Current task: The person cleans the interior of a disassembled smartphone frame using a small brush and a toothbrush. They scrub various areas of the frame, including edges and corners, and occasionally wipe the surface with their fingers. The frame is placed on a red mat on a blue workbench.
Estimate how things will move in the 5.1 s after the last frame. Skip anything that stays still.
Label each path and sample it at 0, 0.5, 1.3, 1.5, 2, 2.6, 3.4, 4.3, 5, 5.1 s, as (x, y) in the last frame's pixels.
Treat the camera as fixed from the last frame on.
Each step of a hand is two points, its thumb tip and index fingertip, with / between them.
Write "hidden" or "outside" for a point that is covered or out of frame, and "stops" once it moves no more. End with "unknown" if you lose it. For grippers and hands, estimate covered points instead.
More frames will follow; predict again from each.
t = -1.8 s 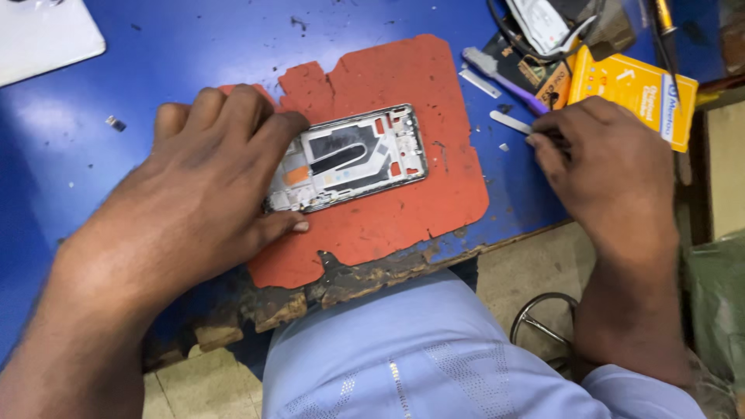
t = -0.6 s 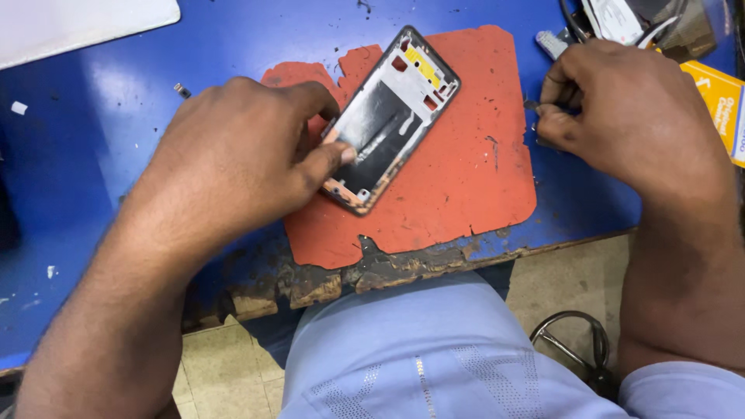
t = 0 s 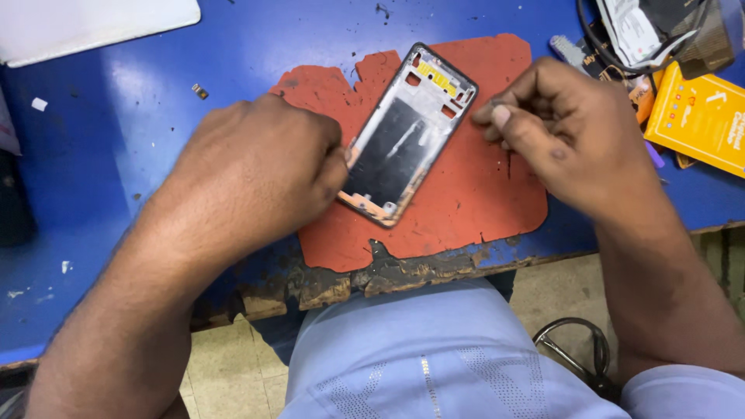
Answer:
smartphone frame: (405, 135) (389, 139) (402, 155) (406, 155) (403, 164) (403, 164) (418, 159) (402, 166) (395, 170) (398, 170)
small thin metal blade: (494, 107) (455, 38) (446, 49) (429, 85) (408, 119) (385, 125) (387, 123) (383, 125) (388, 138) (380, 128)
left hand: (326, 154)/(311, 169) (308, 169)/(312, 157) (361, 154)/(343, 88) (376, 128)/(358, 85) (326, 85)/(306, 71) (367, 139)/(349, 132) (384, 218)/(355, 102) (376, 217)/(345, 105) stops
right hand: (503, 113)/(505, 116) (466, 39)/(470, 53) (461, 54)/(455, 42) (440, 93)/(430, 68) (426, 122)/(419, 86) (403, 131)/(394, 108) (401, 118)/(397, 106) (386, 126)/(387, 115) (392, 138)/(392, 127) (390, 126)/(386, 118)

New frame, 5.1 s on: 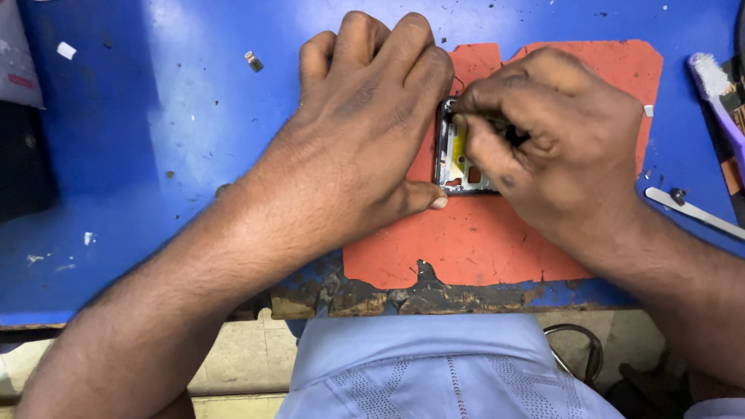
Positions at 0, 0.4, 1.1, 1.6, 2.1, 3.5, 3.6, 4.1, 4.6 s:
smartphone frame: (475, 163) (467, 164) (472, 163) (472, 163) (472, 162) (524, 141) (527, 142) stops
small thin metal blade: (463, 114) (459, 118) (467, 134) (469, 128) (465, 125) (455, 175) (458, 170) (461, 167) (460, 163)
left hand: (433, 206)/(433, 89) (438, 203)/(432, 83) (430, 200)/(430, 85) (435, 201)/(439, 78) (442, 201)/(440, 74) (429, 197)/(431, 86) (422, 198)/(430, 93) (420, 194)/(430, 87) (425, 189)/(428, 89)
right hand: (473, 113)/(474, 103) (468, 118)/(470, 102) (471, 133)/(473, 118) (474, 127)/(472, 114) (472, 128)/(469, 111) (453, 181)/(455, 167) (450, 169)/(454, 155) (450, 164)/(460, 152) (452, 164)/(459, 152)

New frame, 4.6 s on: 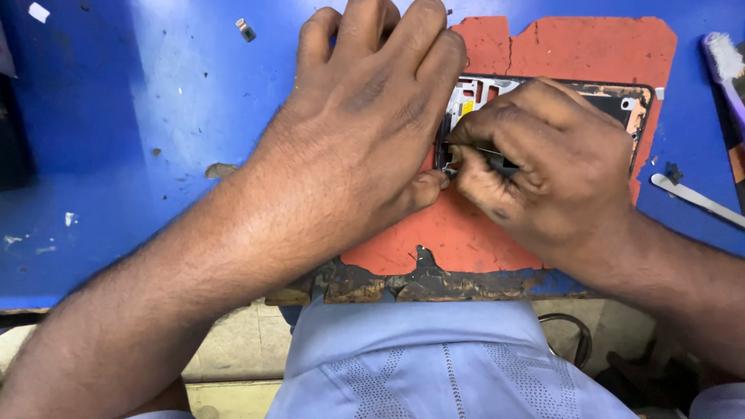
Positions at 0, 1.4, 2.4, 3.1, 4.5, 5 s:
smartphone frame: (547, 119) (530, 127) (532, 131) (537, 133) (523, 151) (549, 125)
small thin metal blade: (468, 147) (456, 164) (455, 175) (558, 46) (553, 68) (631, 19)
left hand: (428, 174)/(437, 62) (430, 98)/(443, 53) (429, 103)/(451, 58) (459, 171)/(460, 69) (428, 229)/(477, 181) (470, 247)/(468, 177)
right hand: (459, 147)/(468, 134) (450, 162)/(454, 146) (463, 171)/(453, 163) (581, 66)/(588, 56) (582, 78)/(592, 62) (651, 40)/(655, 21)

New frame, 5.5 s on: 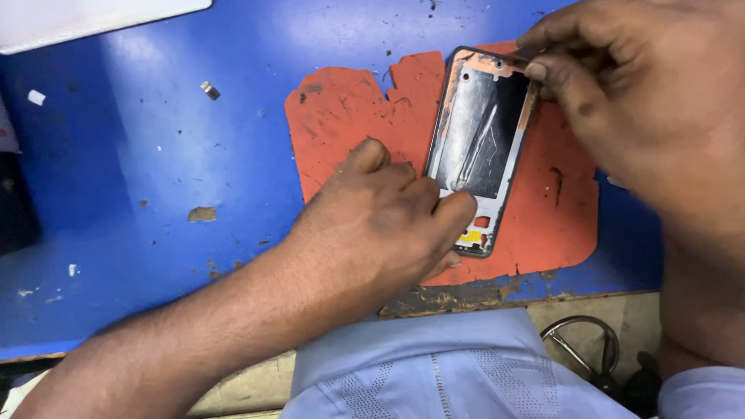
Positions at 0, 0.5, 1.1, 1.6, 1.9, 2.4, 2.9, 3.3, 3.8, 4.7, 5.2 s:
smartphone frame: (481, 151) (460, 150) (460, 153) (463, 151) (463, 152) (462, 153) (463, 154) (458, 150) (461, 147) (464, 147) (458, 142)
small thin metal blade: (524, 56) (447, 57) (446, 60) (447, 59) (447, 70) (446, 71) (447, 75) (442, 96) (444, 106) (442, 134) (435, 163)
left hand: (443, 256)/(432, 224) (427, 271)/(425, 127) (432, 270)/(410, 113) (433, 262)/(412, 119) (437, 264)/(413, 114) (424, 258)/(416, 112) (424, 262)/(414, 124) (423, 260)/(414, 125) (422, 258)/(404, 157) (422, 261)/(400, 144) (416, 250)/(398, 142)
right hand: (548, 54)/(538, 46) (477, 64)/(475, 56) (471, 68)/(462, 62) (472, 68)/(463, 61) (473, 75)/(463, 72) (470, 79)/(463, 72) (473, 81)/(463, 74) (459, 102)/(458, 94) (453, 110)/(454, 102) (444, 137)/(450, 123) (440, 169)/(436, 152)

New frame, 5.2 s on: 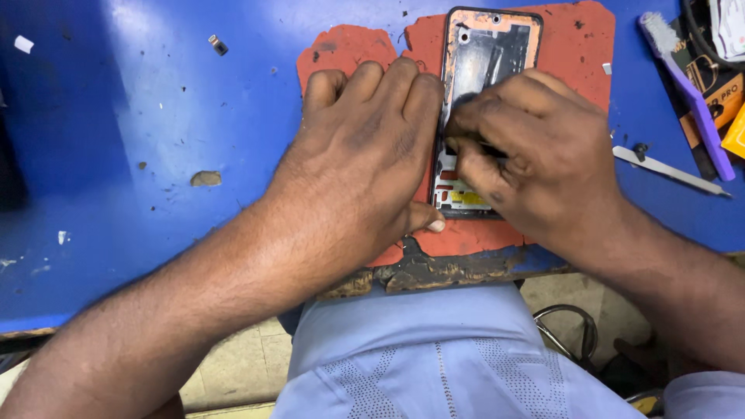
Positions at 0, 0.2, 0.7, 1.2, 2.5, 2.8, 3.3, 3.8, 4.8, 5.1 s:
smartphone frame: (484, 114) (482, 114) (488, 118) (472, 93) (426, 177) (438, 160) (445, 155) (461, 154) (485, 152) (484, 153)
small thin metal blade: (456, 137) (450, 154) (501, 96) (544, 114) (535, 152) (555, 150) (541, 159) (538, 151) (482, 71) (484, 71)
left hand: (429, 230)/(420, 110) (429, 228)/(416, 112) (439, 227)/(429, 103) (490, 233)/(500, 155) (411, 241)/(389, 169) (419, 234)/(388, 161) (409, 244)/(382, 166) (441, 260)/(406, 183) (449, 254)/(442, 191) (449, 254)/(444, 193)
right hand: (460, 144)/(458, 125) (458, 158)/(459, 140) (516, 111)/(526, 92) (551, 133)/(561, 122) (537, 155)/(555, 147) (570, 133)/(593, 129) (549, 164)/(559, 155) (561, 162)/(559, 151) (499, 82)/(499, 73) (498, 78)/(500, 74)

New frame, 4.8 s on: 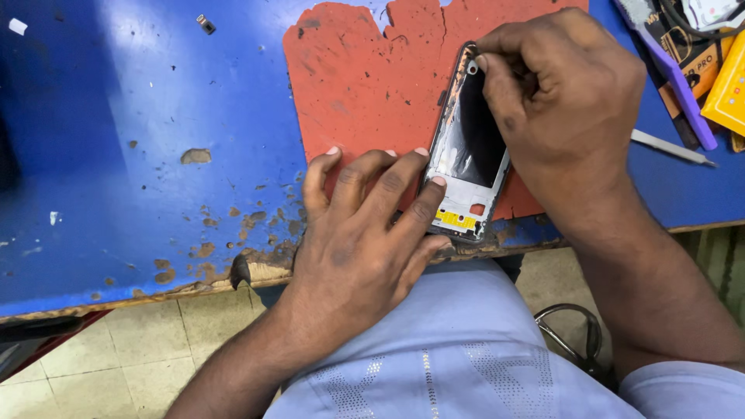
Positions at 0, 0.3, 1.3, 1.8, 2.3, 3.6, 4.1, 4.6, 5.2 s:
small thin metal blade: (478, 52) (480, 52) (460, 102) (446, 134) (435, 167) (424, 211) (415, 229) (465, 189) (492, 107)
left hand: (441, 249)/(435, 184) (442, 249)/(436, 186) (437, 247)/(435, 186) (435, 246)/(434, 185) (440, 240)/(422, 138) (417, 243)/(410, 134) (415, 240)/(410, 133) (418, 247)/(403, 135) (432, 249)/(434, 180)
right hand: (497, 66)/(496, 55) (495, 61)/(497, 56) (470, 107)/(475, 104) (453, 137)/(457, 128) (441, 171)/(443, 157) (433, 218)/(434, 202) (427, 236)/(425, 221) (473, 182)/(477, 175) (517, 111)/(518, 106)

